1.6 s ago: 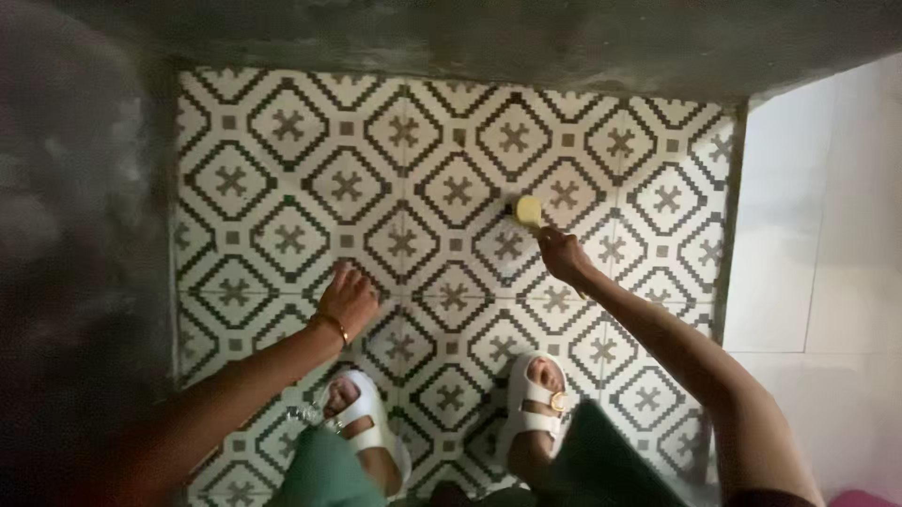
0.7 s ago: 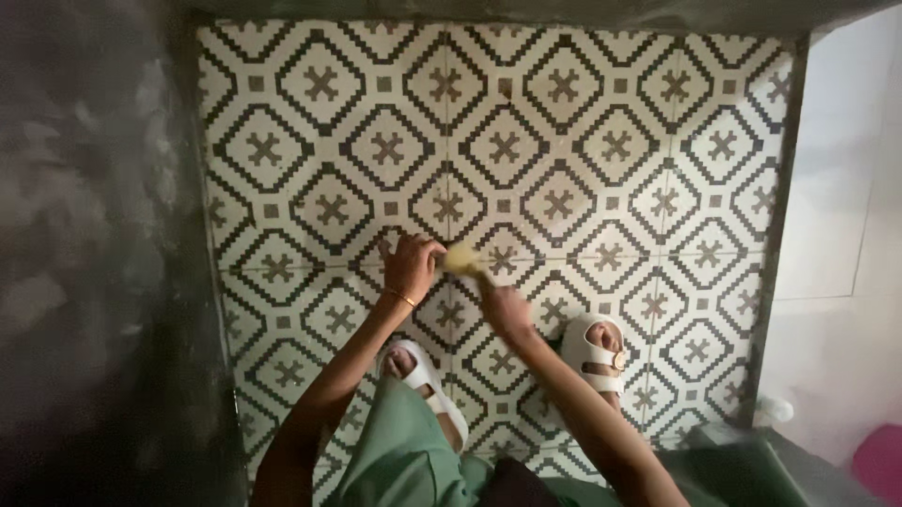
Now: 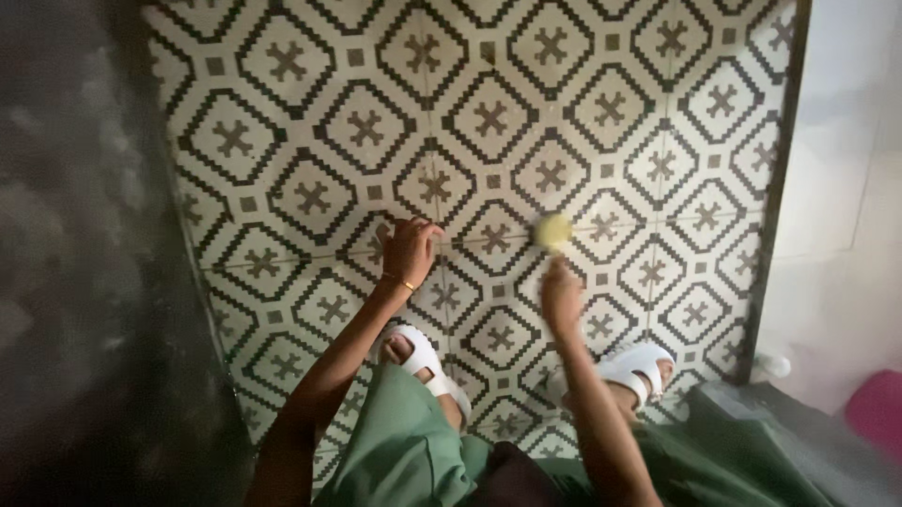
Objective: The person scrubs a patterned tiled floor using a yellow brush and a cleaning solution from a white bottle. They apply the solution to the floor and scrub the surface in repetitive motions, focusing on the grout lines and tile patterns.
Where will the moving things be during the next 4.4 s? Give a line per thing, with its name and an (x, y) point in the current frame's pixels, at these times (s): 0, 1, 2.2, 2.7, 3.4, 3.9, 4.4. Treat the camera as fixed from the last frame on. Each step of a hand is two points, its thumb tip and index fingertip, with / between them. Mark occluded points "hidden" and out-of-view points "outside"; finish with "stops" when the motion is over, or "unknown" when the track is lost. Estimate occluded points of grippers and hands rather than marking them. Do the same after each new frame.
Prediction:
yellow scrub brush: (554, 235) (496, 227) (425, 152) (382, 205) (466, 157) (527, 112) (470, 121)
left hand: (428, 241)/(436, 236) (432, 238)/(441, 233) (366, 246)/(371, 239) (353, 242)/(360, 234) (369, 241)/(375, 235) (382, 236)/(387, 235) (389, 232)/(395, 228)
right hand: (550, 268)/(551, 265) (512, 263)/(514, 239) (437, 198)/(440, 166) (416, 221)/(403, 194) (488, 197)/(474, 173) (500, 169)/(507, 138) (485, 166)/(487, 143)

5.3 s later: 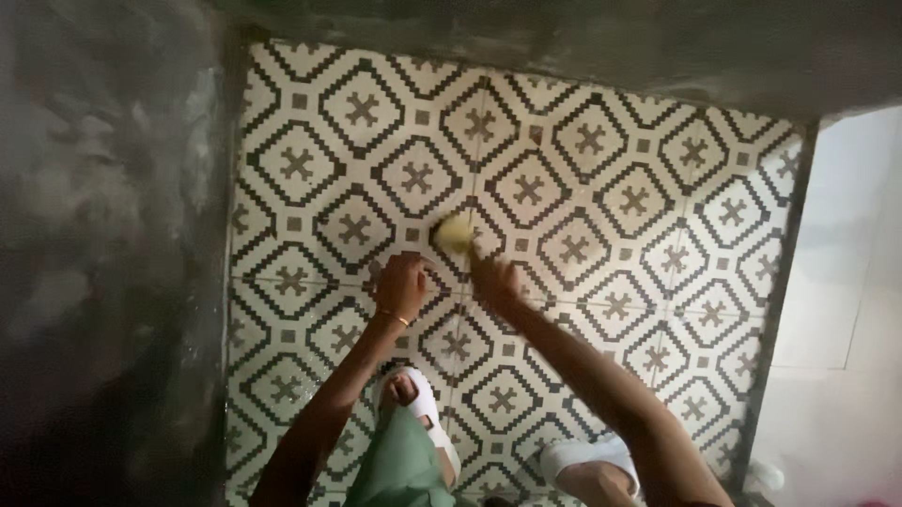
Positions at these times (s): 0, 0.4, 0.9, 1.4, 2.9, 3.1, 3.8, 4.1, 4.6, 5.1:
yellow scrub brush: (457, 238) (491, 245) (496, 306) (577, 312) (700, 293) (729, 288) (768, 316) (610, 287) (621, 301) (658, 302)
left hand: (419, 270)/(429, 264) (436, 273)/(446, 271) (476, 280)/(485, 278) (531, 289)/(537, 290) (617, 326)/(634, 330) (621, 326)/(637, 329) (616, 329)/(632, 332) (619, 330)/(634, 334) (633, 333)/(647, 331) (641, 332)/(652, 331)
right hand: (491, 249)/(489, 222) (506, 280)/(507, 255) (521, 325)/(527, 318) (594, 337)/(593, 331) (705, 309)/(704, 320) (707, 308)/(710, 315) (757, 343)/(754, 364) (645, 330)/(647, 335) (641, 339)/(653, 340) (676, 336)/(675, 352)

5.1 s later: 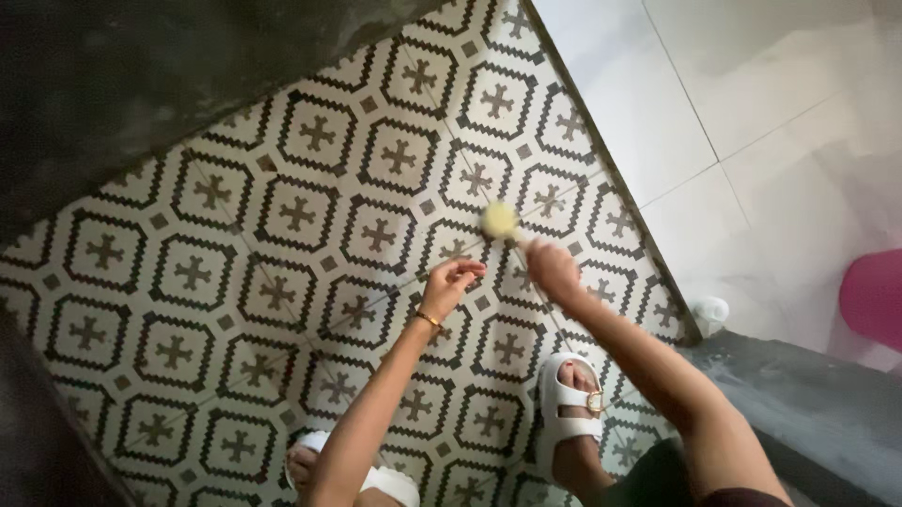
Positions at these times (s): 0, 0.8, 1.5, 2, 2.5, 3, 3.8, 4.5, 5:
yellow scrub brush: (502, 224) (444, 237) (625, 243) (585, 204) (671, 337) (620, 269) (611, 327) (606, 306) (614, 387)
left hand: (470, 273)/(480, 265) (454, 270)/(465, 263) (483, 274)/(496, 270) (494, 282)/(508, 279) (497, 282)/(512, 279) (474, 308)/(485, 314) (483, 328)/(496, 334) (502, 329)/(516, 336) (505, 335)/(518, 342)
right hand: (535, 244)/(548, 257) (490, 255)/(500, 252) (625, 272)/(631, 282) (590, 234)/(591, 234) (646, 333)/(648, 332) (600, 291)/(603, 305) (577, 342)/(577, 356) (603, 334)/(596, 348) (596, 402)/(587, 413)

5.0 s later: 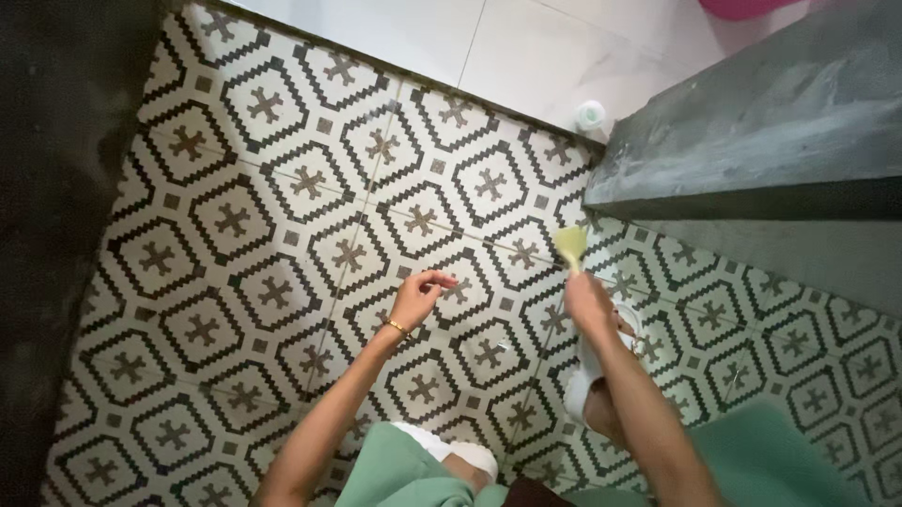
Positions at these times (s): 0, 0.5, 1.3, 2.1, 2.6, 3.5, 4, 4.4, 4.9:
yellow scrub brush: (572, 248) (562, 265) (453, 234) (514, 206) (495, 187) (377, 222) (379, 280) (405, 256) (427, 287)
left hand: (438, 285)/(453, 282) (422, 289)/(437, 283) (405, 290)/(420, 284) (390, 300)/(404, 292) (372, 305)/(385, 297) (333, 317)/(342, 305) (329, 316)/(338, 304) (339, 319)/(348, 306) (348, 313)/(358, 302)
right hand: (565, 272)/(568, 286) (546, 293)/(546, 303) (471, 262)/(476, 275) (499, 244)/(504, 245) (483, 222)/(488, 227) (403, 249)/(414, 249) (411, 300)/(416, 286) (424, 280)/(433, 275) (452, 310)/(463, 304)

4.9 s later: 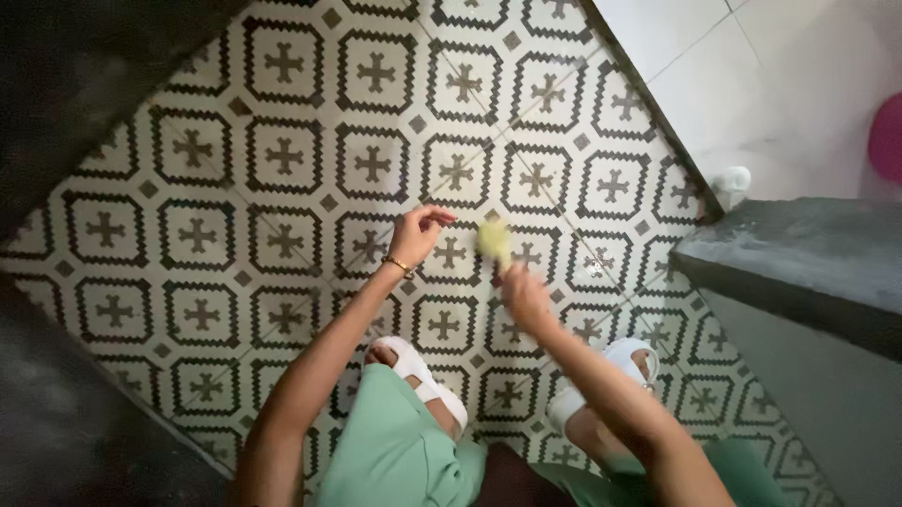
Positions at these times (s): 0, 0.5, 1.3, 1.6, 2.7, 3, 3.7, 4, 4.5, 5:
yellow scrub brush: (495, 241) (507, 277) (539, 270) (570, 253) (573, 285) (606, 246) (539, 339) (596, 286) (603, 319) (508, 374)
left hand: (435, 222)/(450, 218) (444, 225)/(459, 221) (458, 229)/(475, 227) (461, 234)/(479, 232) (517, 245)/(532, 249) (513, 265)/(528, 269) (507, 332)/(521, 329) (517, 350)/(529, 351) (483, 373)/(492, 369) (432, 406)/(445, 400)
right hand: (507, 273)/(518, 273) (529, 302)/(541, 305) (564, 294)/(571, 289) (585, 277)/(593, 283) (583, 314)/(589, 319) (611, 283)/(612, 290) (571, 338)/(575, 331) (608, 309)/(613, 312) (615, 341)/(618, 350) (542, 394)/(544, 379)

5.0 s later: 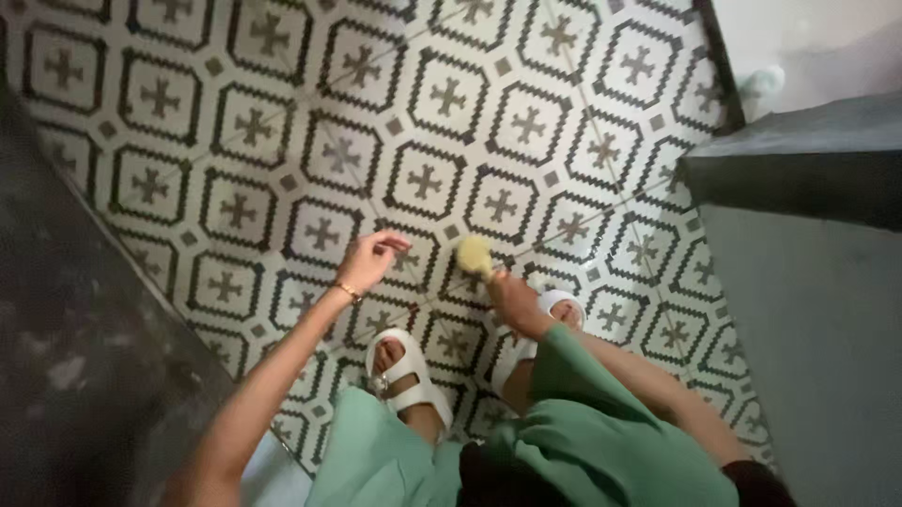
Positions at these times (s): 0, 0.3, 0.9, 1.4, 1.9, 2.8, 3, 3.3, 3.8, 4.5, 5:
yellow scrub brush: (476, 258) (550, 228) (461, 252) (454, 253) (445, 296) (434, 263) (401, 195) (426, 255) (428, 267) (472, 132) (476, 127)
left hand: (388, 246)/(405, 244) (390, 259)/(406, 254) (391, 258)/(407, 252) (382, 257)/(397, 252) (354, 252)/(364, 244) (334, 241)/(346, 232) (339, 239)/(350, 231) (334, 236)/(346, 229) (343, 241)/(355, 234) (354, 243)/(366, 236) (352, 249)/(363, 241)
right hand: (507, 284)/(512, 270) (544, 262)/(549, 272) (479, 270)/(494, 268) (479, 261)/(495, 256) (472, 305)/(473, 285) (464, 267)/(464, 248) (438, 206)/(418, 185) (457, 256)/(452, 239) (466, 272)/(449, 254) (501, 158)/(494, 144) (486, 167)/(496, 153)

